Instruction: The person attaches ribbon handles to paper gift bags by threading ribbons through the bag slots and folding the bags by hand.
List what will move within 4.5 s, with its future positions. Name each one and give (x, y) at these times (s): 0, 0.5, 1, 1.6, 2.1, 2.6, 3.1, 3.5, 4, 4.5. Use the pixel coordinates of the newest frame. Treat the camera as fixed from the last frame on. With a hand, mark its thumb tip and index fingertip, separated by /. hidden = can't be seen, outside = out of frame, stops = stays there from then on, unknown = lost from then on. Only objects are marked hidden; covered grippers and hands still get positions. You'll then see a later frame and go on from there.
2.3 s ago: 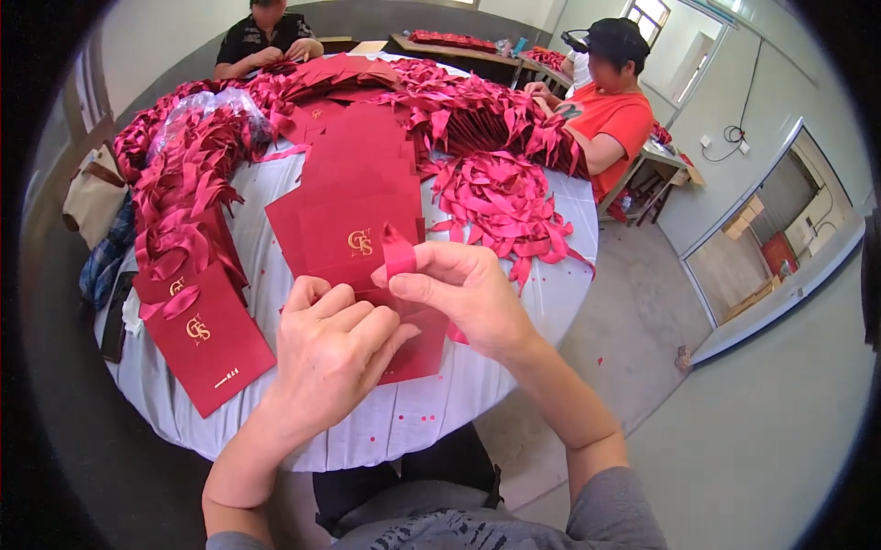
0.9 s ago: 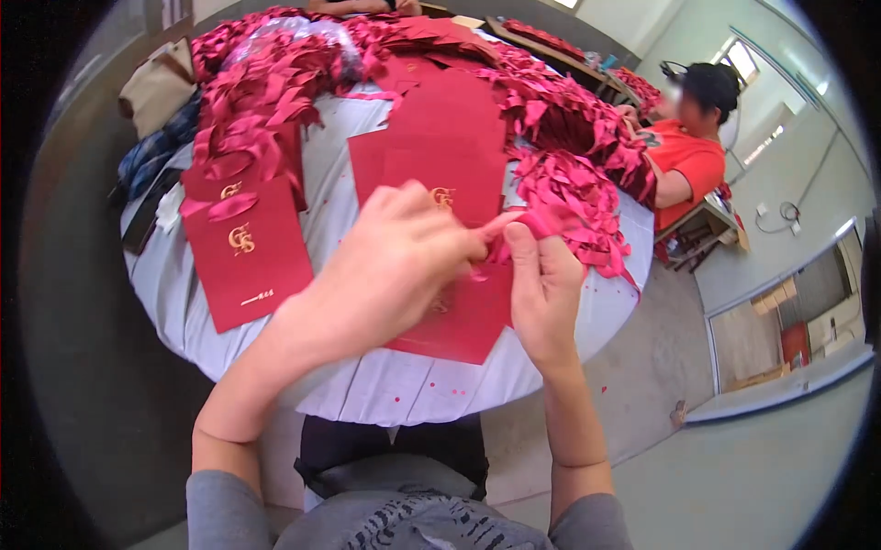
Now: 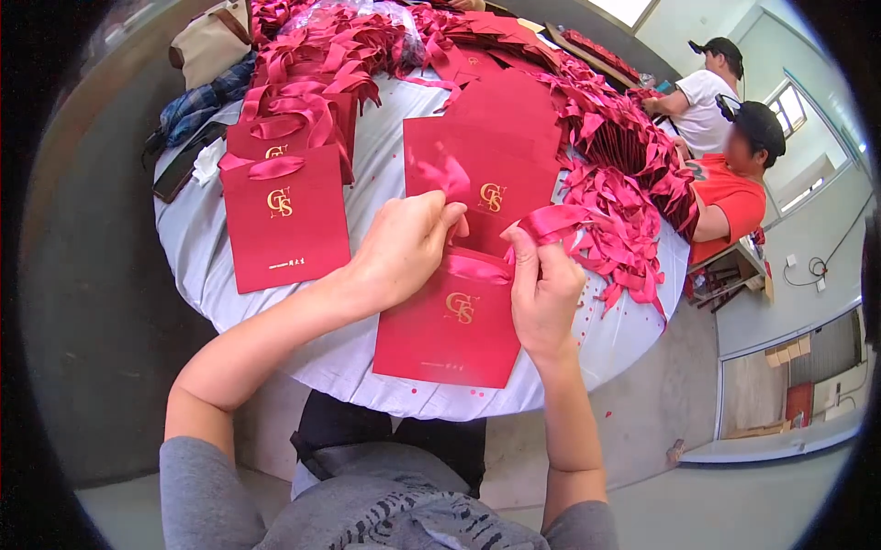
red paper gift bag with gold logo: (449, 319) (459, 337) (456, 335) (452, 337) (450, 335) (454, 336) (455, 337) (444, 323) (280, 235) (292, 240)
pink satin ribbon: (482, 268) (469, 278) (454, 282) (440, 286) (432, 283) (444, 286) (444, 286) (455, 277) (276, 182) (280, 196)
left hand: (459, 207)/(448, 230) (454, 248)/(428, 250) (477, 416)/(513, 360) (480, 416)/(508, 361) (482, 417)/(513, 362) (483, 415)/(514, 364) (479, 409)/(510, 359) (467, 401)/(510, 355) (321, 304)/(322, 237) (304, 295)/(323, 243)
right hand: (512, 236)/(513, 243) (518, 234)/(532, 246) (450, 225)/(469, 223) (432, 230)/(448, 227) (428, 214)/(436, 209) (449, 204)/(460, 196) (517, 279)/(528, 284) (505, 250)/(501, 231) (339, 194)/(371, 132) (561, 237)/(560, 221)

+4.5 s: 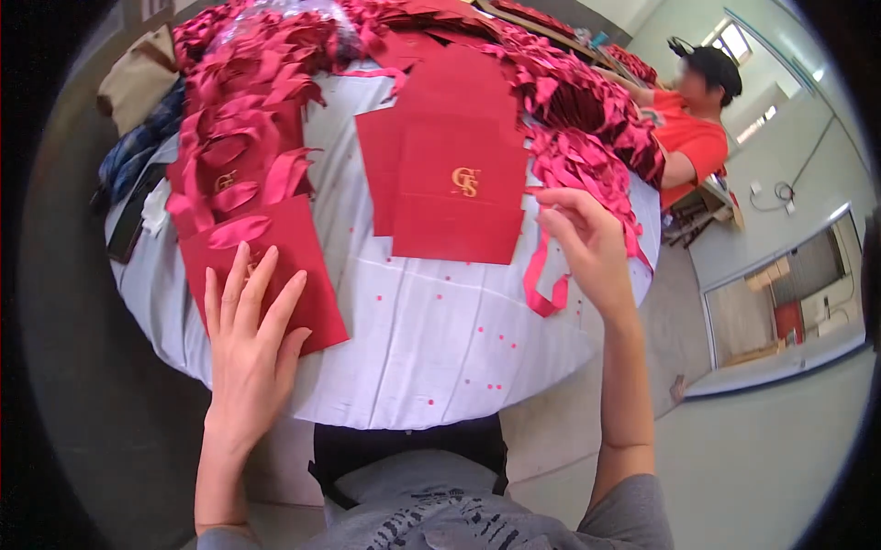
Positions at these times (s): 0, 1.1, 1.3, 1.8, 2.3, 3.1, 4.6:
red paper gift bag with gold logo: (461, 190) (455, 201) (472, 211) (464, 216) (481, 232) (485, 246) (488, 250)
pink satin ribbon: (538, 282) (548, 316) (546, 324) (526, 319) (534, 332) (548, 317) (517, 259)
left hand: (290, 333)/(297, 276) (423, 173)/(442, 140) (429, 176)/(452, 145) (411, 189)/(426, 162) (416, 208)/(434, 187) (428, 201)/(439, 184) (441, 229)/(458, 193)
right hand: (542, 215)/(538, 200) (539, 313)/(543, 294) (530, 278)/(534, 275) (505, 276)/(522, 277) (509, 269)/(518, 271) (552, 223)/(534, 215) (473, 228)/(486, 236)

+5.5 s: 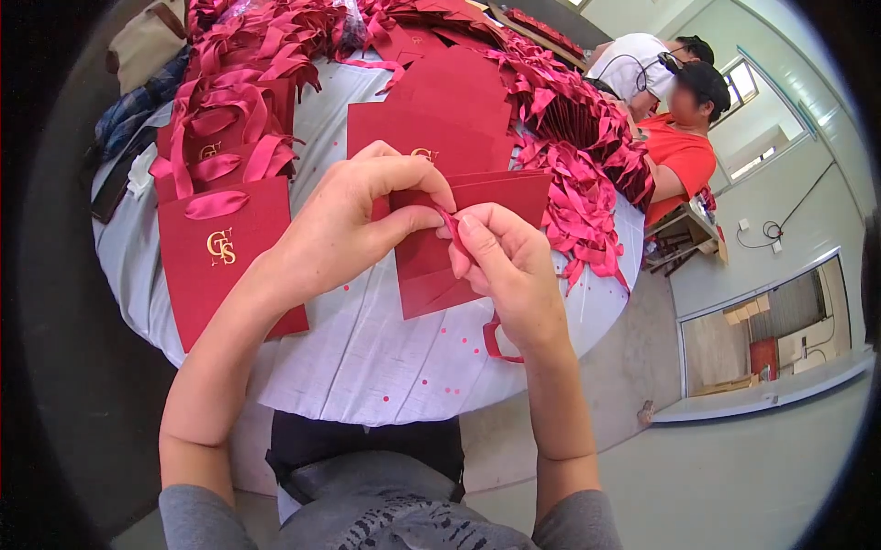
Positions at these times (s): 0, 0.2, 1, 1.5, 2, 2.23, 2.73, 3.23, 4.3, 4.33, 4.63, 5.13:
pink satin ribbon: (479, 275) (485, 287) (482, 244) (472, 235) (487, 312) (482, 311) (492, 305) (501, 295) hidden hidden (64, 205) hidden
left hand: (428, 224)/(438, 205) (427, 214)/(433, 200) (450, 238)/(470, 210) (439, 228)/(450, 211) (436, 236)/(451, 221) (441, 243)/(454, 226) (442, 250)/(450, 241) (491, 350)/(506, 286) unknown
right hand: (465, 217)/(444, 230) (451, 218)/(447, 225) (473, 234)/(480, 221) (466, 231)/(471, 233) (475, 231)/(469, 248) (486, 234)/(475, 250) (539, 212)/(524, 223) (532, 228)/(529, 209) (480, 342)/(472, 328) (474, 344)/(466, 328) (495, 346)/(489, 341) (497, 346)/(493, 339)

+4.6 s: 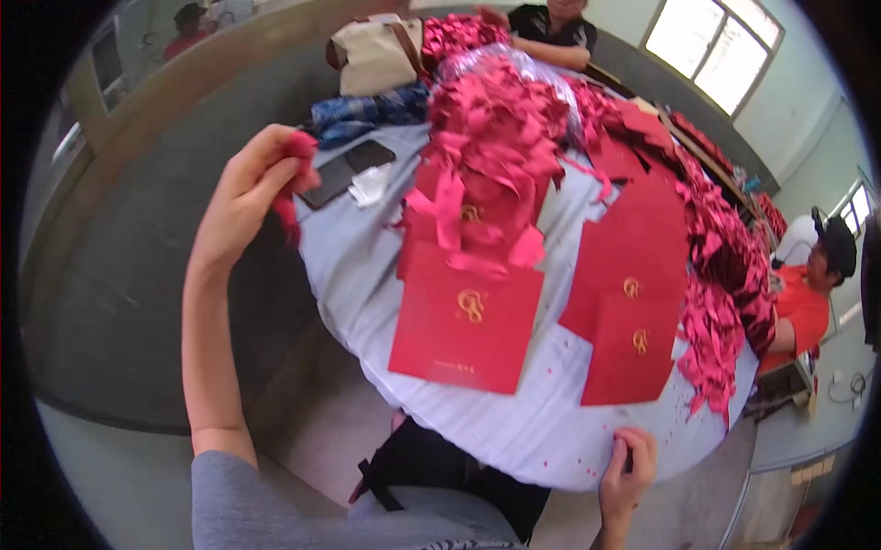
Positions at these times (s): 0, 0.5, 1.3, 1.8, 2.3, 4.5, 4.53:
pink satin ribbon: (293, 179) (344, 30) hidden hidden hidden hidden hidden
left hand: (297, 156)/(314, 148) (350, 12)/outside (460, 55)/(439, 36) (438, 132)/(447, 137) (556, 392)/(591, 370) (603, 319)/(628, 306) (602, 318)/(627, 306)
right hand: (623, 443)/(621, 437) (627, 443)/(626, 436) (628, 444)/(627, 439) (619, 445)/(619, 441) (681, 366)/(688, 359) (732, 366)/(724, 367) (732, 366)/(724, 366)

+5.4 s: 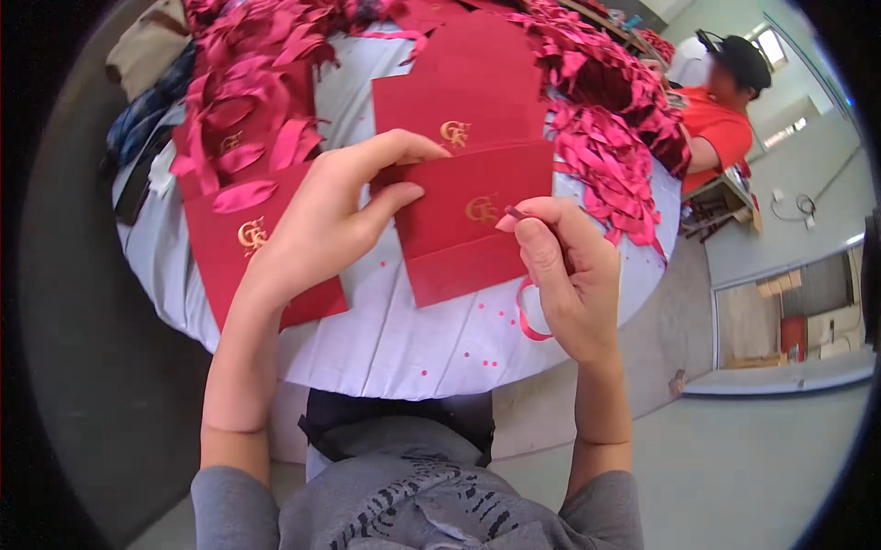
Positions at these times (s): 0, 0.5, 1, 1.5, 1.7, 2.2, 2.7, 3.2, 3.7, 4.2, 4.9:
red paper gift bag with gold logo: (475, 220) (481, 236) (482, 233) (481, 233) (479, 238) (485, 239) (490, 245) (497, 248) (479, 255) (495, 274) (515, 259)
pink satin ribbon: (526, 291) (493, 235) (474, 244) (467, 243) (469, 248) (473, 245) (487, 245) (514, 262) (508, 288) (493, 293) (461, 235)
left hand: (410, 194)/(439, 158) (419, 206)/(450, 171) (427, 222)/(458, 181) (422, 223)/(456, 192) (428, 226)/(456, 196) (432, 222)/(463, 193) (440, 239)/(469, 209) (452, 236)/(478, 212) (457, 252)/(481, 219) (453, 265)/(472, 250) (448, 257)/(484, 222)
right hand: (518, 223)/(514, 220) (468, 214)/(473, 217) (451, 229)/(474, 251) (442, 230)/(457, 250) (443, 229)/(456, 249) (457, 230)/(470, 250) (463, 230)/(472, 235) (479, 237)/(507, 208) (510, 249)/(512, 233) (491, 217)/(485, 218) (462, 56)/(452, 73)

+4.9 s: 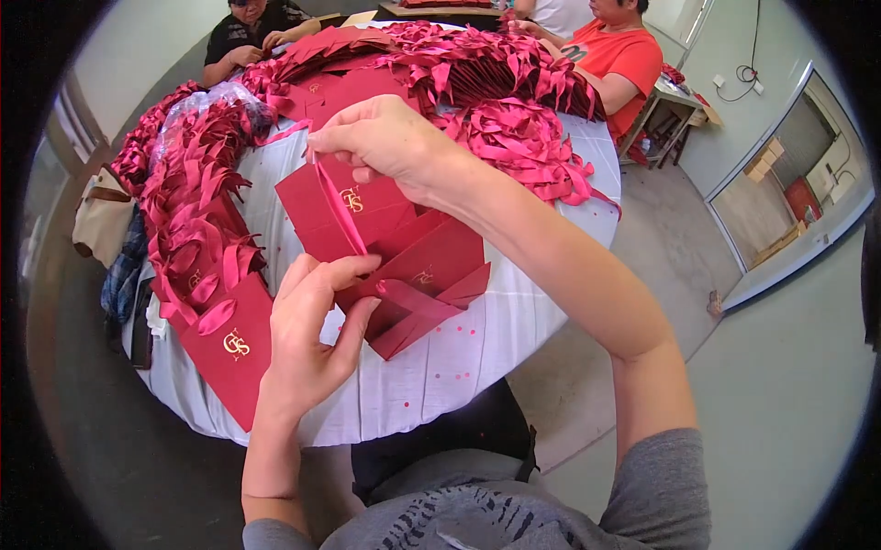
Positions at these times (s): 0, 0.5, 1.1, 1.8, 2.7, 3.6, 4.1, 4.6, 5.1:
red paper gift bag with gold logo: (418, 280) (377, 262) (391, 259) (403, 259) (398, 261) (396, 271) (395, 268) (399, 269) (408, 259)
pink satin ribbon: (379, 279) (353, 259) (388, 276) (452, 245) (405, 285) (412, 281) (407, 277) (412, 285) (417, 251)
left hand: (368, 302)/(371, 265) (333, 267)/(328, 229) (343, 277)/(344, 247) (335, 258)/(329, 254) (377, 244)/(383, 224) (396, 230)/(401, 216) (395, 227)/(396, 215) (396, 244)/(398, 224) (405, 248)/(413, 218)
right hand: (309, 142)/(310, 159) (376, 285)/(362, 247) (417, 290)/(404, 286) (578, 243)/(578, 229) (447, 249)/(430, 265) (427, 246)/(430, 258) (433, 242)/(439, 259) (429, 249)/(436, 262) (422, 245)/(432, 243)

